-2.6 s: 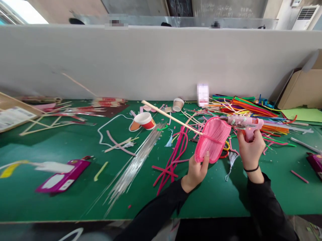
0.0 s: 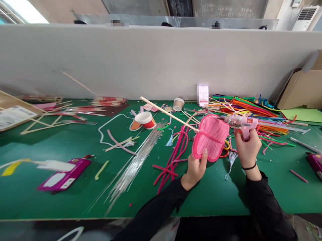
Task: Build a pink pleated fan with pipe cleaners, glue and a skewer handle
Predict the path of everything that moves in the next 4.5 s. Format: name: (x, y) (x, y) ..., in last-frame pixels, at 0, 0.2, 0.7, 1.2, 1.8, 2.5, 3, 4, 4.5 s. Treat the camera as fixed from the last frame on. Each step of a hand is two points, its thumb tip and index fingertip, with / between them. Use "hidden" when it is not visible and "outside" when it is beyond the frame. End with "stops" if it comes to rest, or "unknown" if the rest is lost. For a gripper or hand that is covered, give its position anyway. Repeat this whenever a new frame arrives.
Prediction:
pink pleated fan with skewer handle: (210, 138) (209, 137) (205, 134) (140, 119) (140, 124) (144, 126) (152, 126) (165, 128) (169, 129)
pink hot glue gun: (243, 123) (242, 123) (245, 122) (251, 158) (254, 159) (257, 161) stops
right hand: (238, 130)/(246, 140) (238, 130)/(246, 139) (239, 128)/(245, 134) (265, 159)/(254, 155) (212, 154)/(208, 156) (194, 116)/(194, 118) (232, 109)/(227, 106) (243, 112)/(246, 112) (238, 110)/(236, 110)

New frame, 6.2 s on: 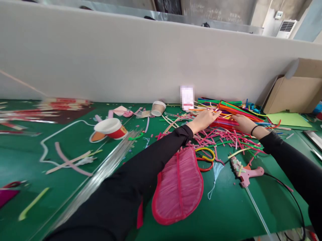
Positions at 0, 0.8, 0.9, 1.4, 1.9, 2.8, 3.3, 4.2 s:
pink pleated fan with skewer handle: (179, 185) (179, 185) (179, 185) (179, 185) (176, 180) (167, 179) stops
long hot-pink pipe cleaner: hidden (136, 119) (142, 116) (181, 99) (293, 130) (230, 149) (224, 154) (218, 166)
left hand: (210, 116)/(219, 112) (104, 109)/(107, 96) unknown
right hand: (233, 126)/(229, 120) (210, 112)/(208, 111) (179, 120)/(181, 117) (180, 104)/(173, 92) (266, 126)/(257, 121) (222, 153)/(216, 153) (215, 153)/(211, 154) (203, 164)/(195, 157)

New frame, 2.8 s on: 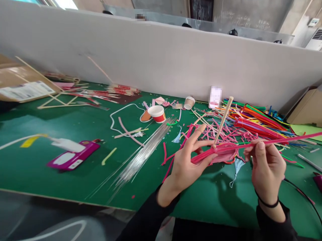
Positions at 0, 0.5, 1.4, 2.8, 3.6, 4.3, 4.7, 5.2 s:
pink pleated fan with skewer handle: (217, 154) (218, 153) (218, 153) (216, 152) (211, 155) (210, 155) stops
long hot-pink pipe cleaner: (267, 142) (264, 143) (260, 151) (245, 174) (240, 177) (249, 175) (253, 180) (250, 180)
left hand: (215, 154)/(204, 127) (215, 153)/(203, 126) (213, 147)/(203, 123) (209, 144)/(199, 121) (209, 144)/(206, 126) (208, 141)/(202, 145) (206, 141)/(201, 143) (206, 141)/(201, 141)
right hand: (259, 143)/(252, 145) (253, 143)/(247, 144) (246, 148)/(241, 141) (234, 158)/(230, 150) (230, 162)/(229, 151) (234, 164)/(235, 152) (239, 164)/(236, 157) (236, 158)/(231, 150)

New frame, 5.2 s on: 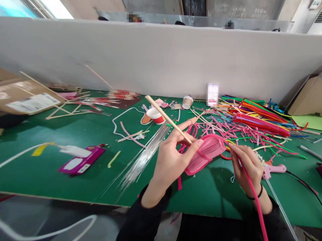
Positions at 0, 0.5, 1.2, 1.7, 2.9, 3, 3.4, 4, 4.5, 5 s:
pink pleated fan with skewer handle: (204, 153) (204, 154) (204, 153) (205, 153) (206, 150) (206, 150) (205, 152) (203, 154) (204, 156) (199, 161)
long hot-pink pipe cleaner: (247, 174) (238, 172) (232, 169) (230, 164) (229, 162) (229, 163) (229, 163) (229, 164) (228, 166) (227, 171)
left hand: (201, 138)/(196, 139) (200, 139)/(191, 120) (200, 140)/(190, 118) (202, 141)/(193, 118) (195, 148)/(191, 127) (196, 147)/(192, 125) (198, 146)/(193, 123) (199, 145)/(191, 128) (199, 150)/(196, 130) (198, 150)/(193, 131)
right hand: (233, 153)/(227, 145) (228, 154)/(222, 145) (225, 154)/(220, 144) (225, 154)/(221, 144) (226, 154)/(223, 144) (226, 154)/(223, 144) (226, 154)/(222, 145) (225, 155)/(221, 145) (225, 156)/(220, 145) (222, 161)/(217, 150)

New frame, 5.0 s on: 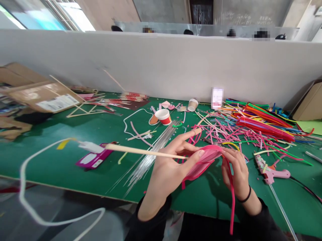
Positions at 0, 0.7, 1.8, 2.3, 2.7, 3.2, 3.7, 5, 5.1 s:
pink pleated fan with skewer handle: (203, 161) (202, 161) (200, 162) (199, 161) (199, 161) (199, 161) (197, 160) (198, 157) (200, 156)
left hand: (203, 150)/(199, 133) (202, 149)/(199, 131) (206, 145)/(204, 126) (206, 144)/(203, 124) (205, 144)/(202, 122) (204, 145)/(201, 124) (205, 145)/(201, 125) (186, 168)/(179, 155) (194, 162)/(184, 152)

